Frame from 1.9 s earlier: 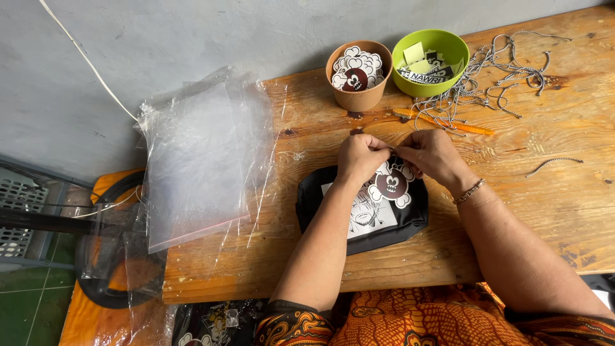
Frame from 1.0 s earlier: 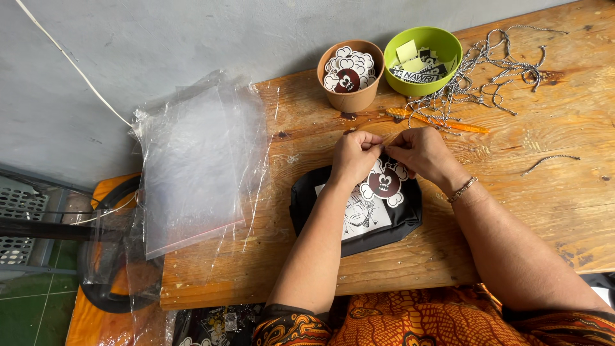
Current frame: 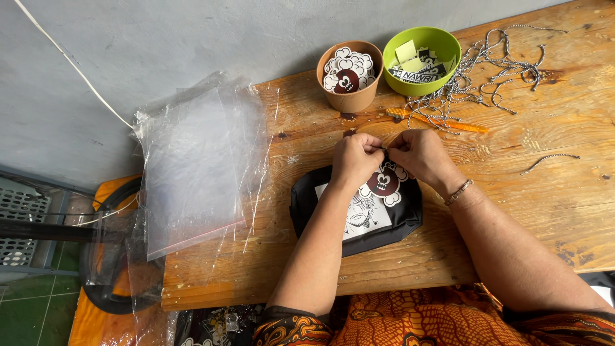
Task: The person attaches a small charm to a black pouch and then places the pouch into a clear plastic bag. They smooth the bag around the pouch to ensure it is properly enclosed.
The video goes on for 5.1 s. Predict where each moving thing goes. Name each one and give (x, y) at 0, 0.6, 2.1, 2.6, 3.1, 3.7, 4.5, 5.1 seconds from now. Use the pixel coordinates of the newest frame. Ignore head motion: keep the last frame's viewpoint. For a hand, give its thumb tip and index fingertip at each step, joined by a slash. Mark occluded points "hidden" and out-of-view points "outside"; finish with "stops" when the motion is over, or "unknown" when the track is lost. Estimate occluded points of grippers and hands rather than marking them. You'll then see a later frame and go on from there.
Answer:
left hand: (382, 153)/(381, 145) (376, 150)/(378, 139) (379, 154)/(381, 141) (379, 153)/(379, 141) (379, 151)/(378, 139) (380, 154)/(377, 139) (379, 155)/(375, 140) (376, 151)/(371, 137)

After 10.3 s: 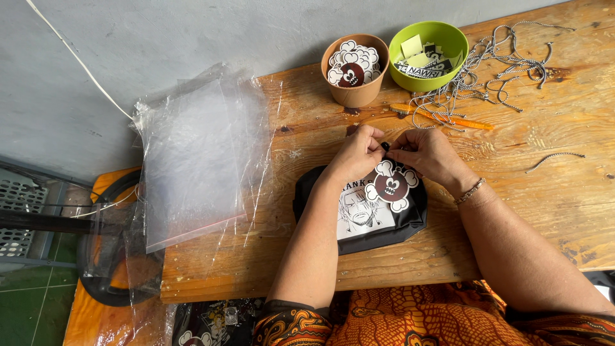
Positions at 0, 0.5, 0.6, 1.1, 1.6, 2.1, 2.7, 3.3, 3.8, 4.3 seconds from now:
skull and crossbones charm: (391, 185) (391, 186) (391, 186) (392, 186) (392, 185) (389, 180) (392, 173) (396, 174) (389, 170) (389, 168)
left hand: (379, 154)/(381, 135) (383, 157)/(385, 141) (383, 159)/(385, 140) (384, 158)/(381, 136) (380, 152)/(375, 134) (381, 147)/(390, 134) (401, 158)/(398, 147) (404, 155)/(400, 153) (390, 152)/(392, 150) (382, 139)/(386, 137)
right hand: (392, 153)/(392, 150) (390, 155)/(391, 151) (390, 154)/(392, 150) (391, 153)/(391, 149) (391, 155)/(390, 151) (389, 154)/(389, 142) (391, 146)/(394, 145) (415, 120)/(407, 133) (392, 143)/(393, 145) (390, 144)/(391, 147)

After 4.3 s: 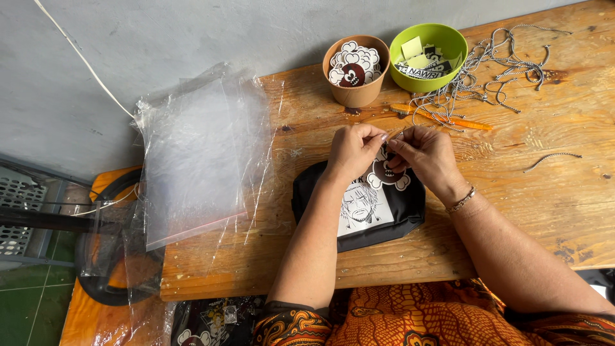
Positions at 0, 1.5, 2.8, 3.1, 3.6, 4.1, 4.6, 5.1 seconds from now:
left hand: (382, 138)/(386, 136) (389, 151)/(389, 139) (383, 144)/(388, 150) (389, 141)/(392, 146) (383, 141)/(383, 144) (385, 145)/(385, 144) (387, 141)/(387, 142) (391, 142)/(387, 143)
right hand: (390, 143)/(392, 146) (392, 147)/(395, 146) (393, 148)/(392, 145) (393, 147)/(394, 144) (385, 163)/(387, 157) (391, 144)/(403, 134) (393, 146)/(388, 143) (389, 149)/(387, 153)

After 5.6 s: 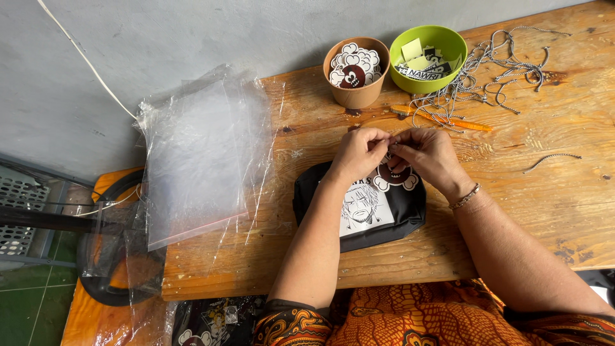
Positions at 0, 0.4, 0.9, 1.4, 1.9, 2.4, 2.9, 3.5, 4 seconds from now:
left hand: (388, 143)/(392, 142) (387, 149)/(390, 144) (388, 158)/(390, 152) (390, 154)/(385, 153) (394, 152)/(385, 154) (394, 150)/(391, 149) (387, 143)/(387, 142) (380, 137)/(376, 142) (376, 137)/(369, 143)
right hand: (393, 150)/(389, 147) (393, 151)/(390, 148) (396, 145)/(393, 144) (385, 146)/(385, 143) (389, 144)/(390, 141) (402, 141)/(396, 139) (389, 152)/(389, 147) (384, 150)/(386, 150) (381, 158)/(384, 157)

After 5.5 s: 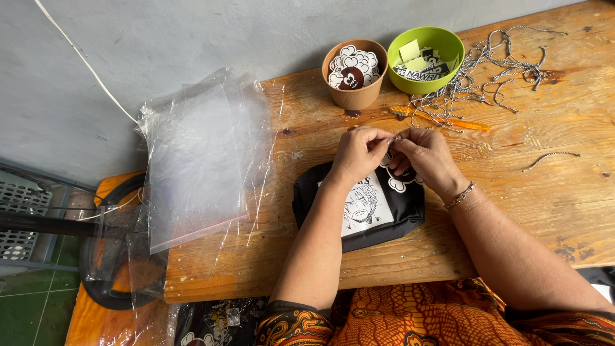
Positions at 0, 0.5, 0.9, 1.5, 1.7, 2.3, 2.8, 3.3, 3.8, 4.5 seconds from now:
skull and crossbones charm: (403, 170) (404, 169) (405, 170) (403, 175) (401, 172) (402, 173) (404, 161) (409, 154) (410, 152) (420, 159)
left hand: (389, 142)/(393, 138) (390, 145)/(389, 145) (392, 158)/(393, 143) (392, 161)/(394, 142) (384, 145)/(396, 133) (388, 147)/(393, 143) (395, 150)/(395, 146) (389, 153)/(391, 148) (387, 152)/(391, 148) (388, 174)/(385, 154)
right hand: (393, 144)/(392, 150) (394, 145)/(394, 150) (390, 151)/(395, 148) (396, 151)/(394, 146) (394, 151)/(391, 146) (393, 148)/(391, 145) (397, 147)/(395, 144) (397, 165)/(400, 161) (404, 175)/(401, 175) (415, 152)/(401, 138)

